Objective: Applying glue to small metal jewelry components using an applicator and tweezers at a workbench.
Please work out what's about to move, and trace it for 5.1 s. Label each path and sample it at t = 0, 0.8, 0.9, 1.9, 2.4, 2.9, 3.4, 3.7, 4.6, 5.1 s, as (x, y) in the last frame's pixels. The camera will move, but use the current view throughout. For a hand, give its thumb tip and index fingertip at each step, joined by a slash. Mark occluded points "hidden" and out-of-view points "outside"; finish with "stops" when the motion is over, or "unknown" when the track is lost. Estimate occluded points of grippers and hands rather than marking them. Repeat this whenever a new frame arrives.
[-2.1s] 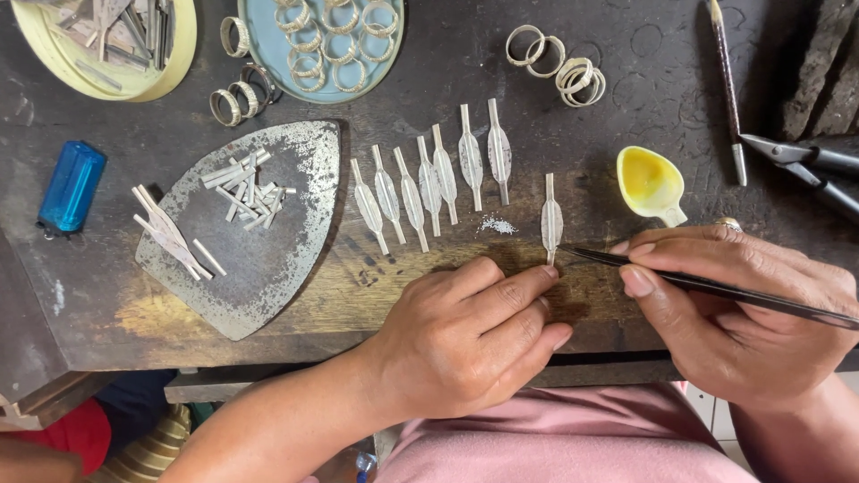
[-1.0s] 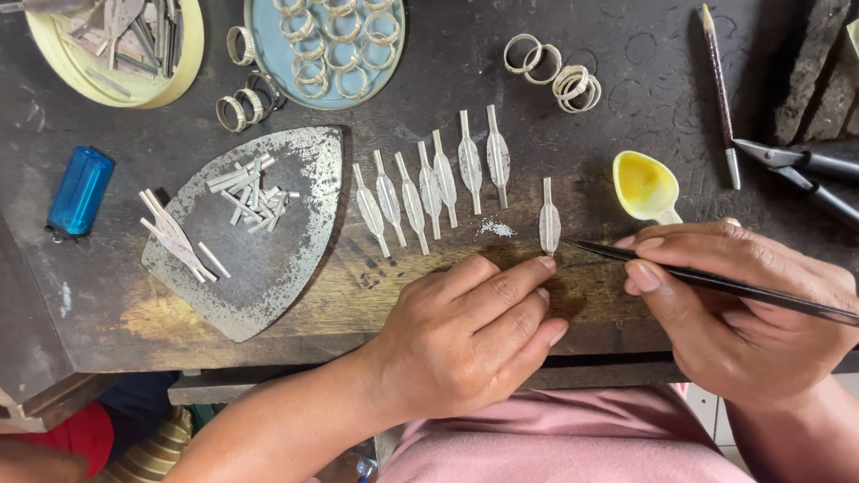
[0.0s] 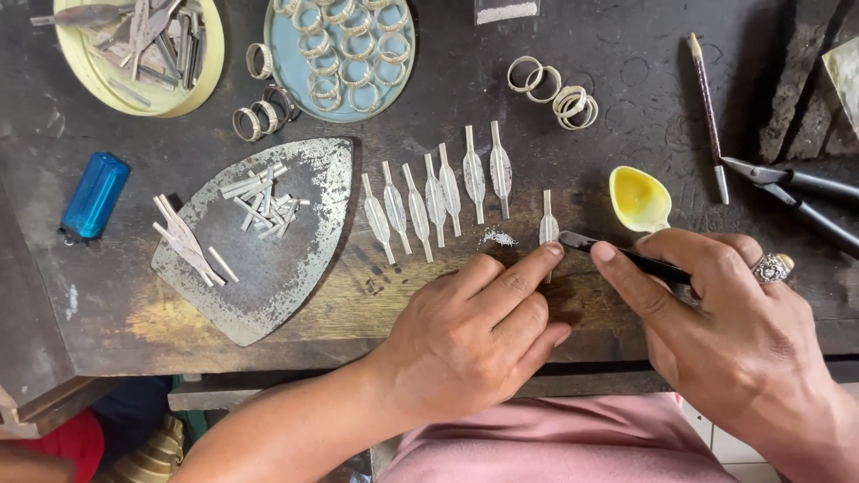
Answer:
black metal tweezers: (664, 272) (651, 267) (651, 266) (647, 270) (649, 284) (818, 334) (726, 285) (698, 268) (663, 265) (730, 298)
leaf-shaped silver jewelry piece: (548, 235) (548, 235) (548, 235) (548, 235) (548, 235) (548, 235) (548, 235) (548, 235) (548, 235) (571, 248)
left hand: (568, 325)/(528, 315) (569, 318)/(534, 310) (569, 318)/(533, 310) (560, 319)/(538, 303) (557, 319)/(536, 302) (570, 335)/(543, 326) (572, 333)/(545, 324) (569, 334)/(535, 321) (579, 348)/(558, 330) (573, 335)/(538, 324)
right hand: (676, 294)/(601, 250) (663, 278)/(588, 244) (664, 275)/(591, 246) (655, 285)/(583, 242) (653, 292)/(585, 261) (797, 339)/(746, 289) (660, 275)/(665, 240) (636, 245)/(642, 236) (605, 247)/(623, 231) (670, 271)/(679, 259)

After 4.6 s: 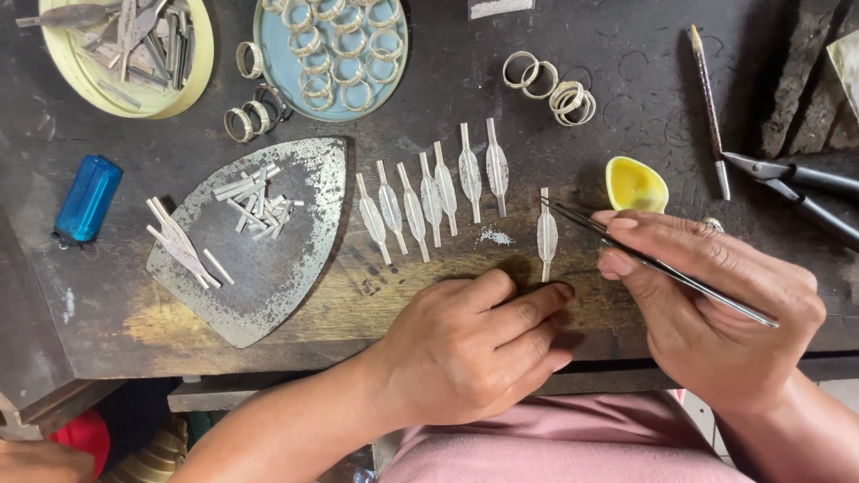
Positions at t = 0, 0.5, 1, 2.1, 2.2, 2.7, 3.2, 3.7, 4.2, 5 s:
black metal tweezers: (660, 264) (728, 297) (750, 343) (756, 340) (747, 330) (736, 318) (722, 309) (721, 308) (713, 310) (711, 328)
leaf-shaped silver jewelry piece: (546, 236) (568, 247) (574, 273) (565, 270) stops
left hand: (575, 349)/(555, 331) (569, 336)/(534, 324) (568, 326)/(540, 312) (589, 400)/(549, 360) (587, 405)/(552, 363) (584, 390)/(543, 363) (583, 383)/(540, 356) (584, 382)/(540, 357) (579, 359)/(539, 343) (576, 365)/(530, 358)
right hand: (602, 246)/(620, 230) (668, 270)/(676, 258) (695, 314)/(700, 308) (681, 320)/(695, 304) (676, 308)/(688, 294) (665, 294)/(675, 281) (654, 288)/(666, 277) (649, 287)/(664, 274) (641, 289)/(661, 279) (642, 305)/(652, 305)

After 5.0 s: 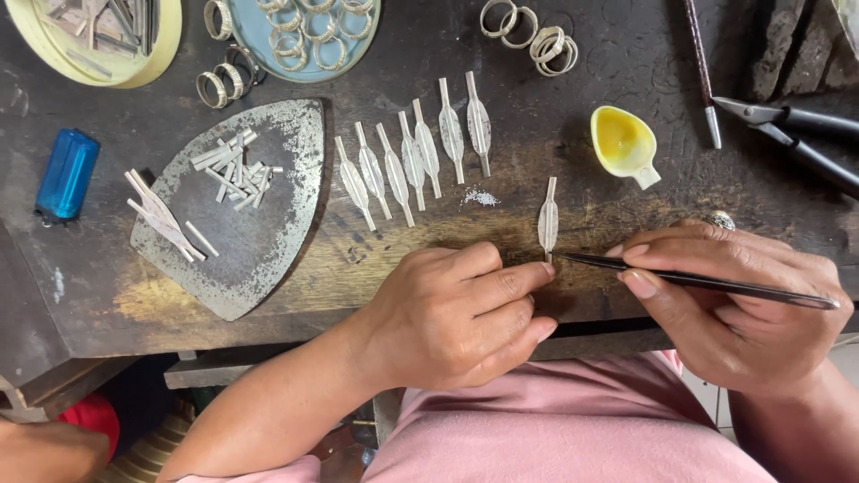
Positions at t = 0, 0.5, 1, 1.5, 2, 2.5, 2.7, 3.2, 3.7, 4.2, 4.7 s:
black metal tweezers: (695, 279) (694, 279) (694, 278) (694, 277) (694, 278) (697, 278) (713, 263) (694, 255) (696, 258) (703, 267) (700, 269)
right hand: (626, 260)/(635, 260) (624, 258)/(634, 261) (624, 259)/(635, 259) (624, 259)/(634, 258) (626, 260)/(635, 256) (630, 259)/(636, 254) (637, 245)/(652, 230) (629, 231)/(642, 221) (623, 238)/(644, 228) (635, 246)/(644, 236) (630, 248)/(640, 239)

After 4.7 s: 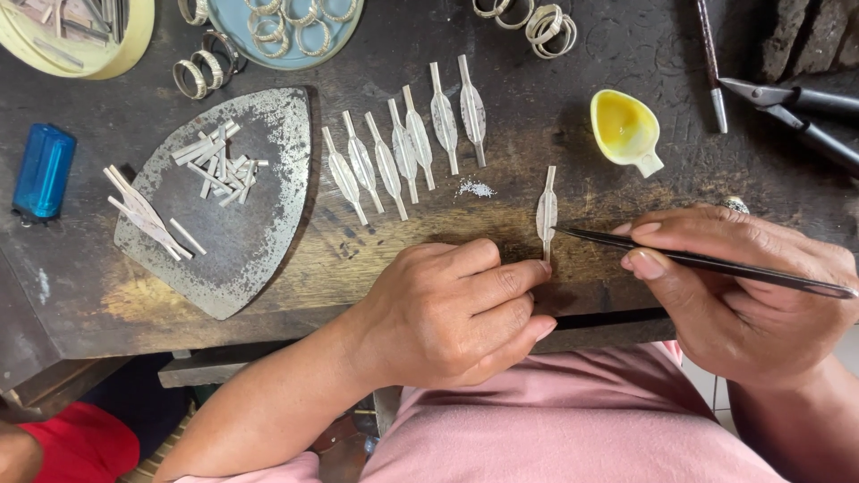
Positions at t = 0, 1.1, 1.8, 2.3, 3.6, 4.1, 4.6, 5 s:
black metal tweezers: (706, 262) (699, 247) (699, 255) (706, 272) (733, 248) (733, 250) (735, 248) (733, 240)
left hand: (554, 317)/(511, 313) (555, 318)/(512, 314) (553, 316)/(512, 314) (558, 318)/(511, 314) (558, 344)/(508, 338) (559, 367)/(501, 365) (559, 359)/(497, 359) (552, 335)/(506, 332)
right hand: (632, 240)/(643, 230) (632, 219)/(645, 211) (629, 231)/(647, 222) (635, 251)/(642, 242) (667, 235)/(681, 216) (674, 236)/(685, 221) (680, 242)/(680, 217) (683, 240)/(685, 210)

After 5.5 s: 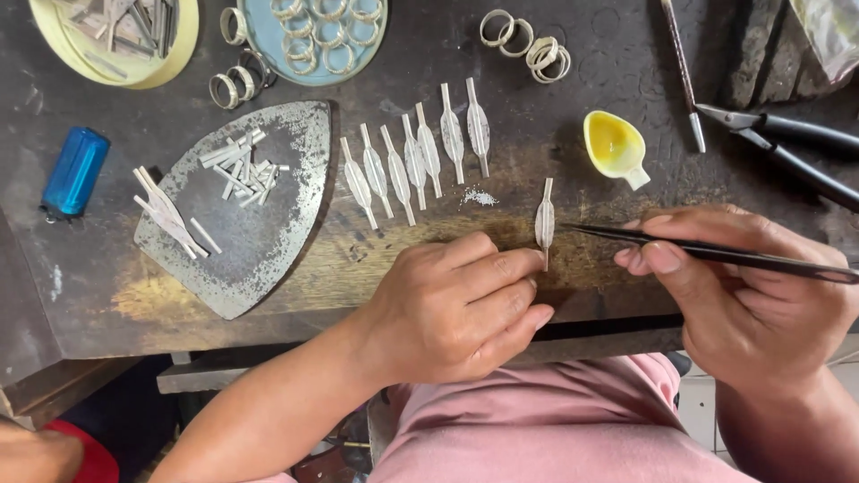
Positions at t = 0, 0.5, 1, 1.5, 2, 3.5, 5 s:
black metal tweezers: (711, 252) (692, 239) (688, 240) (688, 245) (685, 246) (700, 268) (713, 254)
leaf-shaped silver jewelry piece: (544, 223) (544, 223) (544, 223) (544, 223) (544, 223) (544, 223) (511, 146)
left hand: (550, 308)/(526, 295) (555, 294)/(543, 261) (553, 279)/(543, 250) (553, 278)/(544, 253) (559, 285)/(546, 255) (546, 275)/(521, 276) (550, 271)/(516, 220)
right hand: (649, 239)/(651, 230) (626, 229)/(639, 214) (619, 227)/(634, 212) (620, 231)/(636, 220) (618, 231)/(635, 222) (632, 249)/(639, 242) (663, 248)/(665, 234)

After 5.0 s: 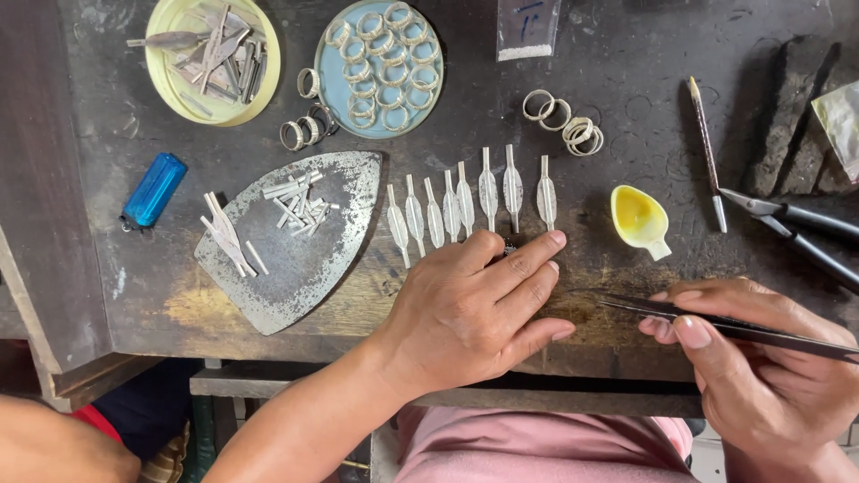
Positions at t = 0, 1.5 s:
black metal tweezers: (735, 329) (709, 352)
left hand: (576, 326)/(547, 274) (562, 292)/(535, 244)
right hand: (687, 316)/(689, 303) (686, 361)/(674, 323)

